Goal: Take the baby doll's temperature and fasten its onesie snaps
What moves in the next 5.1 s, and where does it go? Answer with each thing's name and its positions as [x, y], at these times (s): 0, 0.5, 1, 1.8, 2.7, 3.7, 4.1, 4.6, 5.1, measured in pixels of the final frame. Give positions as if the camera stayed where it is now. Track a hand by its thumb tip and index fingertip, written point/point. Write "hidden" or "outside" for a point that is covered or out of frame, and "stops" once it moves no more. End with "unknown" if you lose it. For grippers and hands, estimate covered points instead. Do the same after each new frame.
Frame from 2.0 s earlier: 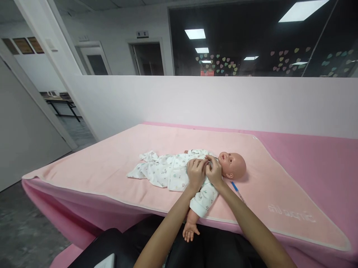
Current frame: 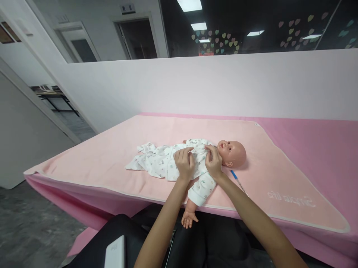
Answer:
thermometer with blue end: [238, 182] [238, 182] [238, 182] [238, 182] [238, 182] [238, 182] [238, 182] [238, 182] [248, 190]
left hand: [190, 154]/[194, 150] [194, 158]/[196, 157] [192, 155]/[195, 156] [181, 160]/[183, 160] [183, 159]/[184, 158] [180, 159]/[183, 160] [171, 163]/[176, 157] [203, 153]/[204, 152] [198, 149]/[200, 153]
right hand: [210, 152]/[204, 147] [203, 159]/[195, 155] [197, 156]/[195, 155] [199, 158]/[195, 158] [199, 157]/[196, 158] [200, 159]/[198, 161] [200, 162]/[198, 156] [249, 199]/[250, 197] [256, 194]/[254, 197]

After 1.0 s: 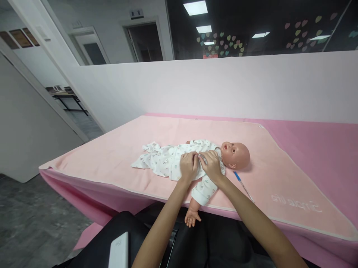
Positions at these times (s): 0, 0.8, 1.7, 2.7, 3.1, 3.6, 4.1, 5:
thermometer with blue end: [244, 186] [244, 186] [244, 186] [244, 186] [244, 186] [244, 186] [251, 191] hidden
left hand: [196, 156]/[199, 157] [185, 159]/[187, 160] [187, 159]/[188, 158] [184, 159]/[187, 160] [176, 162]/[180, 157] [206, 154]/[207, 152] [202, 150]/[203, 154] [202, 137]/[205, 137]
right hand: [201, 157]/[198, 155] [202, 158]/[199, 159] [202, 157]/[200, 158] [203, 159]/[201, 161] [204, 162]/[202, 156] [253, 201]/[253, 199] [260, 196]/[257, 199] [206, 137]/[208, 135]

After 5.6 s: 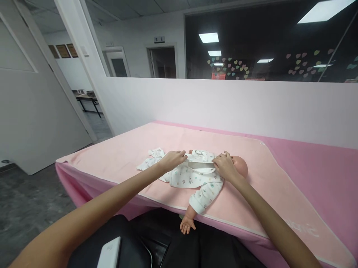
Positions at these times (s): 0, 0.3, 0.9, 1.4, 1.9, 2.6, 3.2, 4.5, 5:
left hand: [178, 159]/[181, 161] [172, 165]/[178, 168] [200, 150]/[198, 154] [198, 152]/[198, 157] stops
right hand: [216, 163]/[215, 169] [215, 169]/[211, 170] [215, 160]/[216, 160] [236, 153]/[232, 157] [245, 156]/[242, 157] [241, 159]/[237, 160] [236, 156]/[233, 160] stops

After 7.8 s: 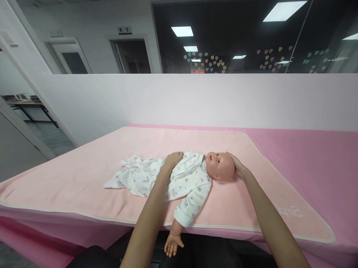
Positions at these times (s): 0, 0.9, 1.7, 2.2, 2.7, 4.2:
right hand: [223, 154]/[216, 159] [224, 150]/[217, 157] [224, 150]/[221, 152] [225, 152]/[217, 157] [224, 150]/[219, 154] [196, 156]/[195, 156]

